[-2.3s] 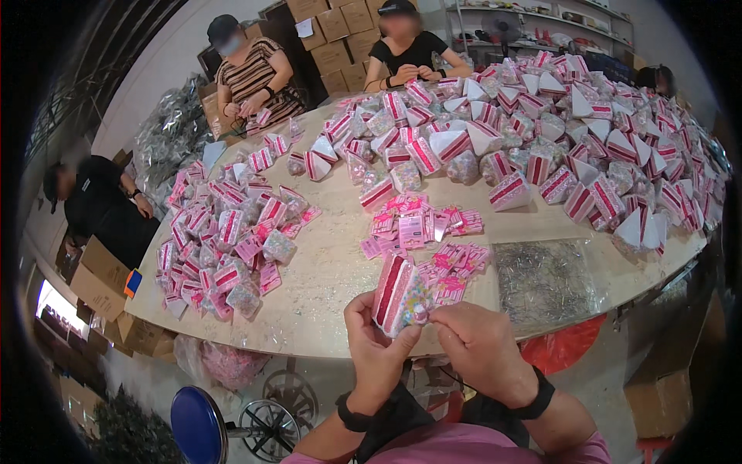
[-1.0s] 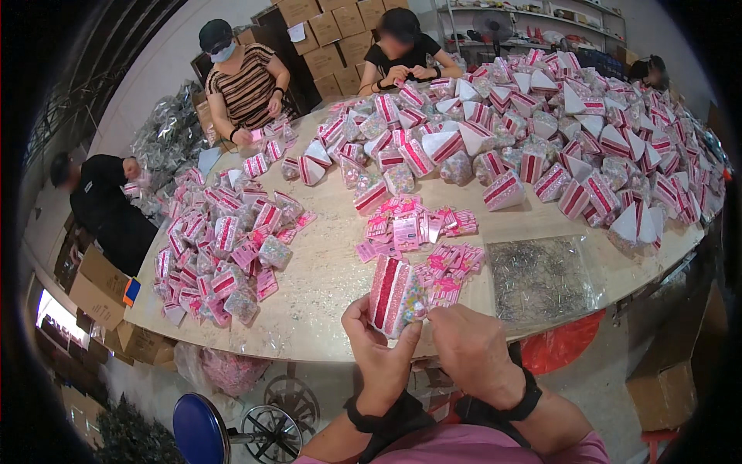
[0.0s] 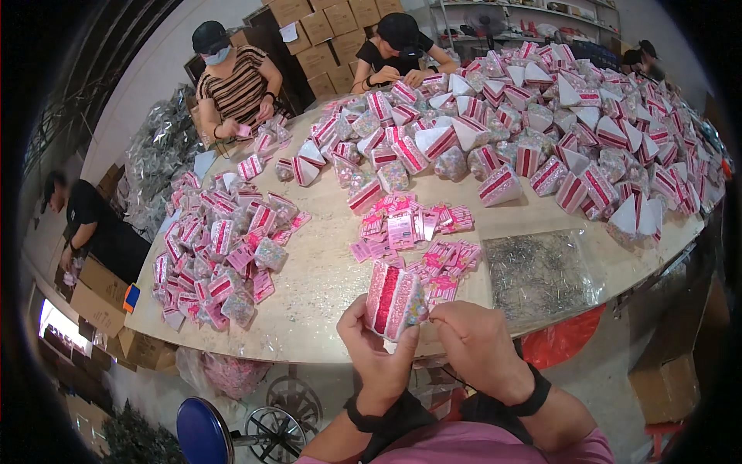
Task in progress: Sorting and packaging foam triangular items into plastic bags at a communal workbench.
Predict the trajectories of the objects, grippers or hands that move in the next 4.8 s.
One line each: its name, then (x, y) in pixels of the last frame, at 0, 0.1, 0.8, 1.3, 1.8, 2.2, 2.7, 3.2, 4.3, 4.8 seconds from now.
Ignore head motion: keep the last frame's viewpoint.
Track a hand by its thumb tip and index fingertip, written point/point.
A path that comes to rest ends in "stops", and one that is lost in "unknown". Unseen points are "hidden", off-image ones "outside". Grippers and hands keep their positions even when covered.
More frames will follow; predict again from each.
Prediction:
pink foam cake slice: (394, 300) (394, 302) (341, 297) (362, 316) (384, 330) (387, 322) (399, 314) hidden hidden hidden
pile of tagged foam cake slices: (220, 248) (220, 248) (220, 248) (220, 248) (220, 248) (220, 248) (220, 248) (220, 248) (221, 242) (225, 222)
left hand: (414, 326)/(367, 299) (414, 326)/(367, 298) (362, 329)/(312, 309) (379, 346)/(336, 325) (399, 354)/(356, 329) (400, 345)/(366, 324) (409, 338)/(375, 316) (203, 232)/(190, 235) (240, 285)/(206, 261) (243, 250)/(220, 229)
right hand: (442, 327)/(435, 318) (440, 330)/(435, 322) (393, 300)/(400, 307) (410, 333)/(406, 332) (421, 345)/(422, 346) (417, 336)/(417, 332) (424, 326)/(429, 325) (496, 317)/(490, 316) (523, 306)/(520, 306) (552, 316)/(551, 318)

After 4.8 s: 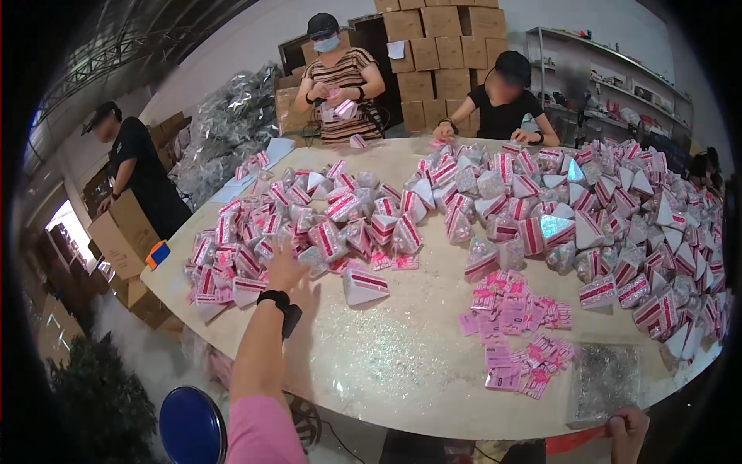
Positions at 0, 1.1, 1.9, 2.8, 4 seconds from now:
pile of tagged foam cake slices: (299, 230) (303, 230) (330, 247) stops
pink paper hang tag: hidden hidden (501, 378) (500, 374) (540, 374)
left hand: (313, 269)/(291, 236) (405, 261)/(414, 243) (425, 346)/(435, 320) (490, 401)/(494, 386) (543, 359)/(546, 361)
right hand: (613, 420)/(611, 422) (604, 425)/(602, 426) (608, 400)/(609, 395) (622, 382)/(620, 371) (617, 380)/(615, 380)

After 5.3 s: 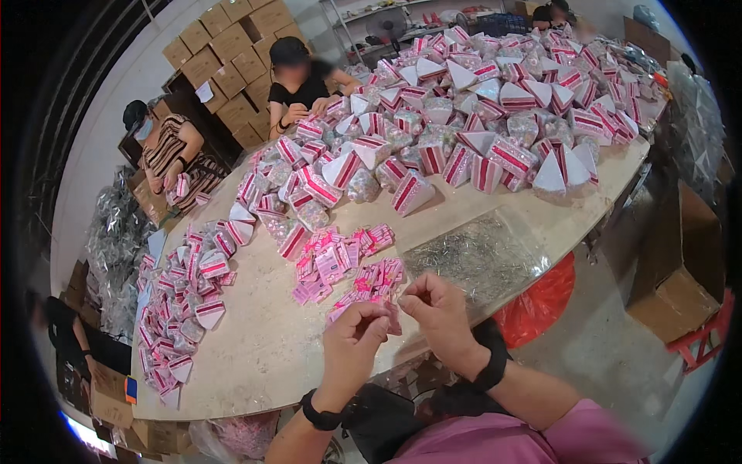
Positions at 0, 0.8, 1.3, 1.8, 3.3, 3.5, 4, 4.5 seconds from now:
pink foam cake slice: (413, 194) (413, 194) (413, 194) (413, 194) (413, 194) (413, 194) (414, 190) (364, 190)
pink paper hang tag: (390, 318) (400, 331) (419, 366) (417, 384) hidden hidden hidden hidden
left hand: (387, 320)/(385, 311) (384, 319)/(379, 318) (386, 343)/(385, 318) (386, 372)/(379, 366) (445, 312)/(436, 323) (444, 292)/(435, 303) (409, 209)/(398, 184) (357, 203)/(340, 188)
right hand: (402, 298)/(407, 298) (394, 309)/(393, 306) (392, 338)/(389, 347) (392, 362)/(390, 363) (451, 330)/(452, 312) (469, 317)/(468, 302) (522, 303)/(523, 294) (505, 310)/(506, 300)

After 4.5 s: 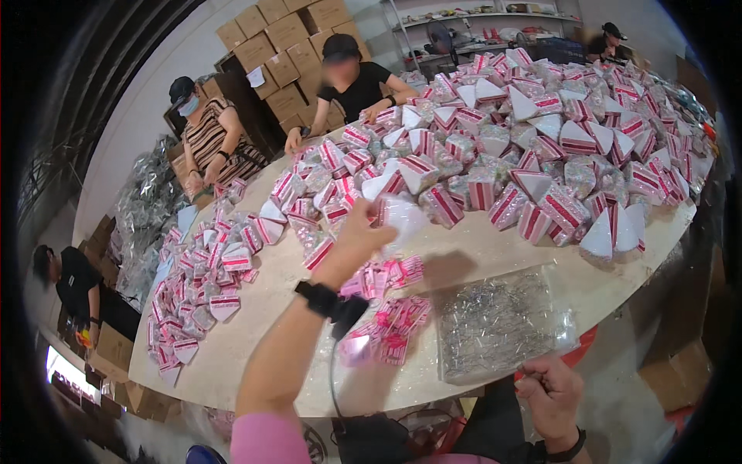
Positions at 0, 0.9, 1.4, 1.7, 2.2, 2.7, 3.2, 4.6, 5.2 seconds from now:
pink foam cake slice: (400, 220) (283, 326) (301, 385) (315, 399) (302, 392) (299, 393) (303, 393) (318, 397) hidden
left hand: (390, 235)/(375, 213) (297, 338)/(280, 313) (315, 388)/(302, 347) (308, 396)/(318, 359) (328, 409)/(298, 366) (337, 409)/(290, 371) (347, 411)/(291, 375) (355, 411)/(307, 383) (197, 299)/(198, 294)
right hand: (520, 381)/(524, 371) (452, 419)/(453, 407) (369, 417)/(367, 404) (345, 411)/(339, 400) (345, 411)/(338, 401) (347, 412)/(340, 406) (347, 411)/(342, 406) (354, 402)/(351, 372) (361, 411)/(359, 400)

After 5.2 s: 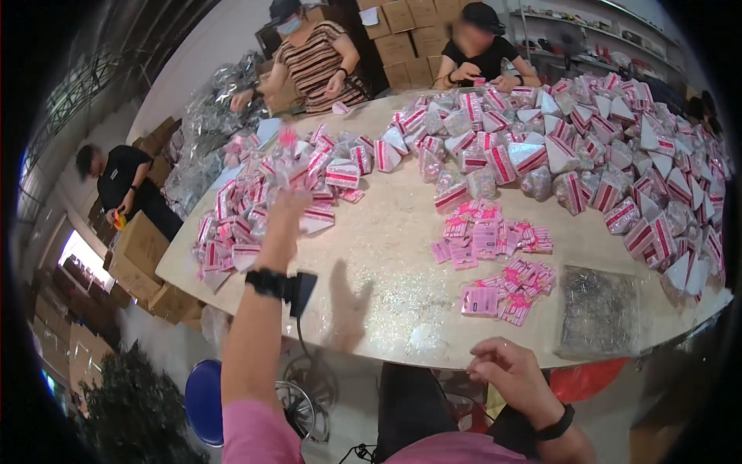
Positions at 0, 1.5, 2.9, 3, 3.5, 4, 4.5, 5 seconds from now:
pink paper hang tag: (480, 302) (480, 302) (480, 302) (480, 299) (481, 283) (486, 293) (492, 297) (518, 306)
left hand: (308, 198)/(304, 195) (516, 370)/(540, 335) (509, 361)/(533, 328) (496, 339)/(510, 308) (475, 303)/(476, 268) (475, 310)/(479, 272) (479, 308)/(482, 266) (522, 401)/(538, 381)
right hand: (477, 366)/(473, 354) (617, 298)/(620, 296) (624, 291)/(623, 288) (629, 302)/(629, 299) (610, 330)/(612, 327) (601, 319)/(603, 317) (617, 314)/(619, 305) (677, 352)/(674, 349)

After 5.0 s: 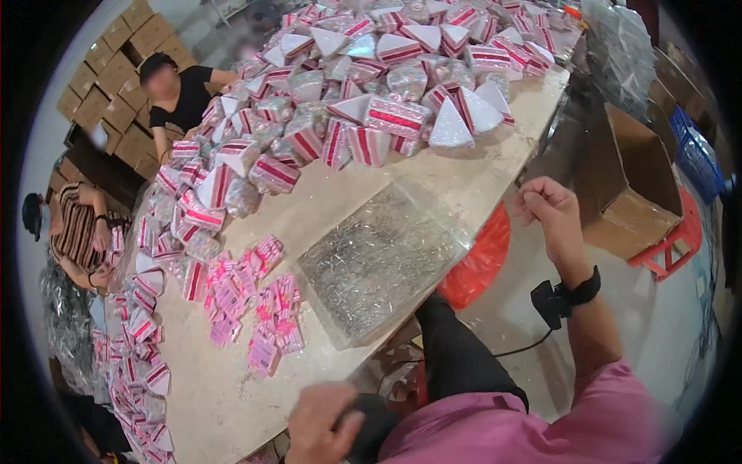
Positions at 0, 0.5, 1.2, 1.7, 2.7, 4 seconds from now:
red plastic bag: (478, 261) (487, 254) (484, 261) (481, 266) (487, 366) (613, 318)
left hand: (359, 411)/(352, 388) (435, 393)/(434, 377) (414, 384)/(414, 377) (468, 313)/(470, 310) (472, 373)/(485, 369) (552, 323)/(582, 276)
right hand: (526, 197)/(518, 198) (476, 257)/(475, 254) (461, 270)/(462, 264) (476, 326)/(472, 320) (522, 366)/(527, 354) (667, 262)/(661, 243)

